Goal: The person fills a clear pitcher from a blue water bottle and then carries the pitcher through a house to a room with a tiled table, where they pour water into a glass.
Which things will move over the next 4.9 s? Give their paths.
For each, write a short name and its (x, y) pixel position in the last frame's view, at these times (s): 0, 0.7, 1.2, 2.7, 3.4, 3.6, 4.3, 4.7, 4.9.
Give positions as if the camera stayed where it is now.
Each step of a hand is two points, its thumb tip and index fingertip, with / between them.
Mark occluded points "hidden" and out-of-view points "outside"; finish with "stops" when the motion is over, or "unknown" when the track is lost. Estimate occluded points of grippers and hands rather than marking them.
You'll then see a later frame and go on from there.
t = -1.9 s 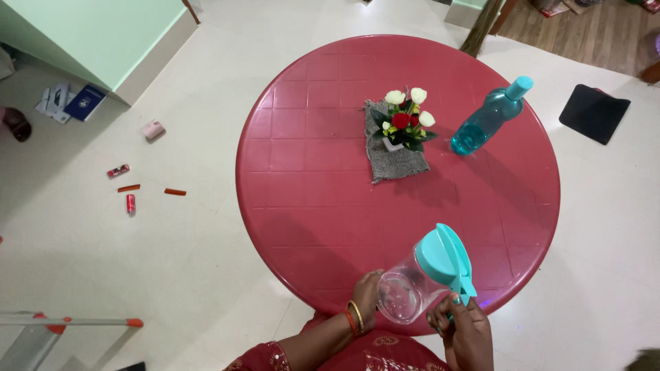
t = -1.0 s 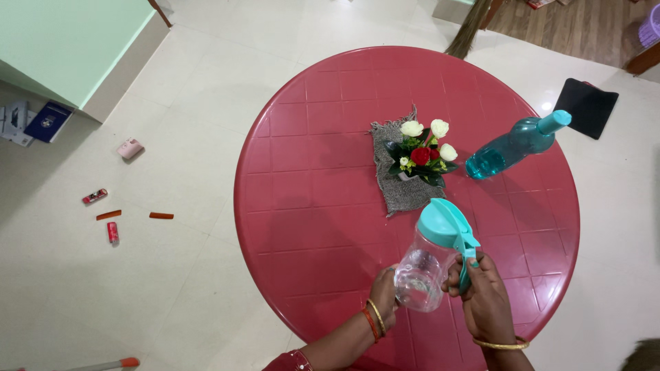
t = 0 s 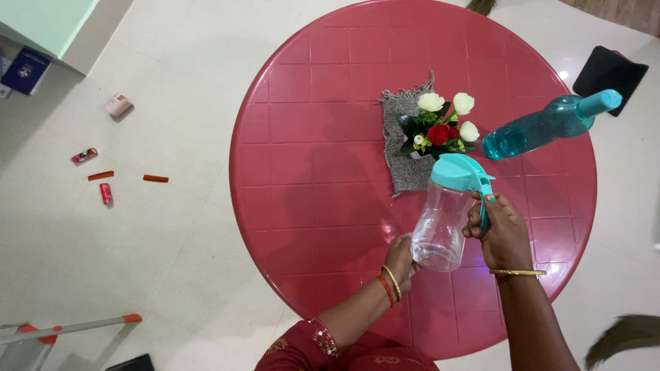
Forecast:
clear pitcher with turquoise lid: (447, 212) (448, 199) (445, 197) stops
right hand: (490, 196)/(474, 197) (487, 170)/(472, 174) (481, 164)/(468, 170) (474, 159)/(464, 162) stops

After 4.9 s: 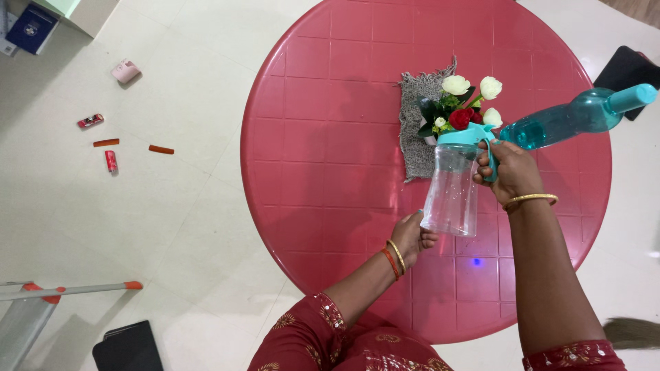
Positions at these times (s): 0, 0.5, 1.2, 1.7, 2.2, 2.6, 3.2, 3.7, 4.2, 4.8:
clear pitcher with turquoise lid: (455, 182) (455, 183) (455, 182) (457, 196) (454, 248) (434, 275) (433, 335) outside outside (243, 322)
left hand: (420, 213)/(426, 217) (419, 213)/(426, 217) (418, 211)/(429, 218) (415, 222)/(426, 215) (410, 257)/(417, 253) (398, 280)/(405, 273) (403, 338)/(409, 320) (383, 370)/(389, 353) (347, 370)/(354, 348) (210, 319)/(224, 299)
right hand: (492, 142)/(483, 147) (494, 141)/(482, 145) (493, 145)/(484, 148) (502, 183)/(494, 186) (492, 261)/(488, 272) (458, 299)/(451, 302) outside outside outside outside

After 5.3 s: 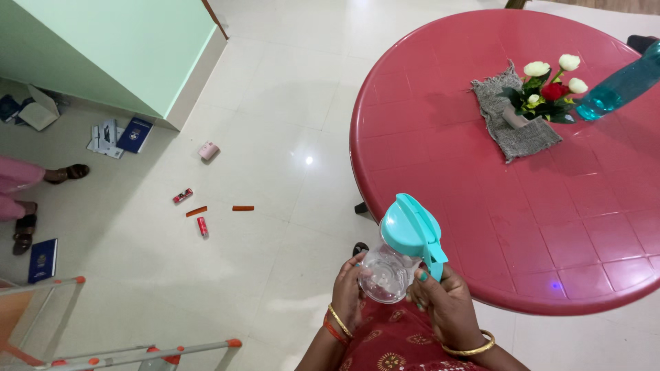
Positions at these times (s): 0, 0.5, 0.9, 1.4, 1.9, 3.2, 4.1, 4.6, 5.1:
clear pitcher with turquoise lid: (398, 250) (346, 169) (328, 131) (309, 63) (306, 26) outside outside outside outside
left hand: (367, 269)/(365, 255) (317, 190)/(324, 182) (305, 151)/(308, 147) (289, 80)/(297, 80) (285, 43)/(297, 49) outside outside outside outside
right hand: (423, 273)/(417, 279) (357, 177)/(355, 183) (334, 137)/(333, 143) (304, 62)/(303, 69) (293, 12)/(291, 20) outside outside outside outside

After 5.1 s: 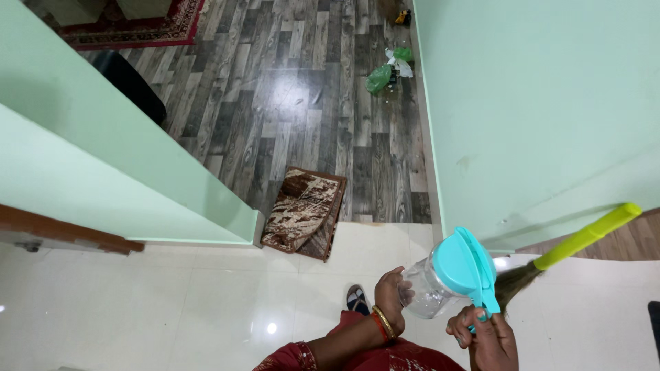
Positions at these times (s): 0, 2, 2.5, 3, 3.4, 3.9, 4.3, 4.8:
clear pitcher with turquoise lid: (444, 277) (387, 38) (366, 20) outside outside outside outside outside
left hand: (399, 278)/(403, 268) (363, 47)/(368, 46) (348, 24)/(353, 24) outside outside outside outside outside

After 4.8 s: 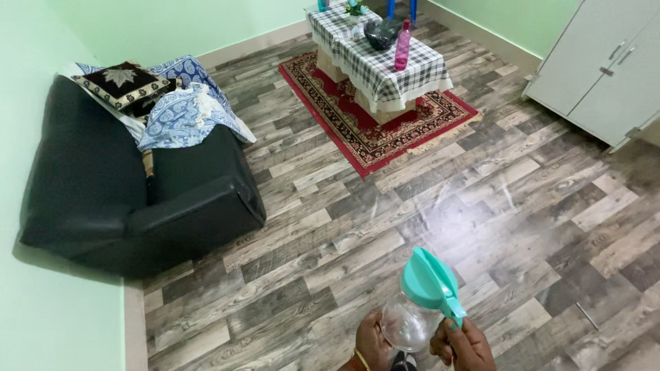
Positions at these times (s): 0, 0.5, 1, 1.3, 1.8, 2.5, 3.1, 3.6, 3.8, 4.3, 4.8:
clear pitcher with turquoise lid: (419, 302) (398, 229) (345, 133) (339, 122) (335, 53) (321, 30) (296, 18) outside outside outside outside
left hand: (378, 317)/(390, 314) (368, 247)/(377, 243) (325, 153)/(332, 153) (321, 145)/(328, 144) (320, 73)/(327, 72) (310, 46)/(316, 48) (288, 32)/(293, 33) outside outside outside outside
right hand: (451, 321)/(445, 335) (427, 234)/(425, 246) (363, 133)/(360, 140) (351, 110)/(348, 118) (347, 41)/(348, 51) (329, 18)/(328, 23) (300, 6)/(298, 11) outside outside outside outside

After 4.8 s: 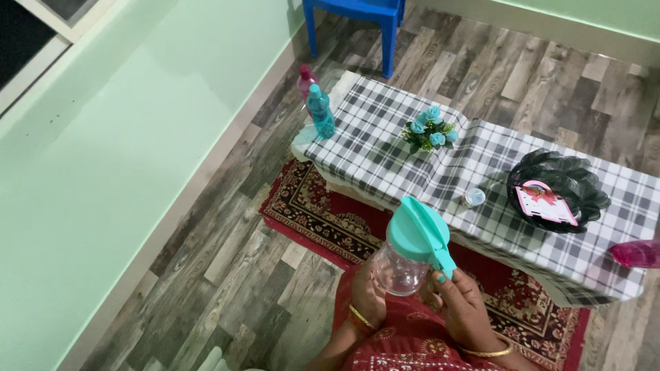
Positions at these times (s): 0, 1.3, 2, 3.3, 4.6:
clear pitcher with turquoise lid: (409, 248) (477, 180) (450, 164) (430, 153) (431, 158)
left hand: (373, 260)/(390, 253) (436, 192)/(436, 190) (415, 183)/(421, 187) (413, 177)/(417, 185) (407, 185)/(414, 193)
right hand: (440, 274)/(430, 277) (508, 185)/(499, 199) (474, 147)/(463, 157) (447, 123)/(441, 134) (449, 124)/(442, 134)

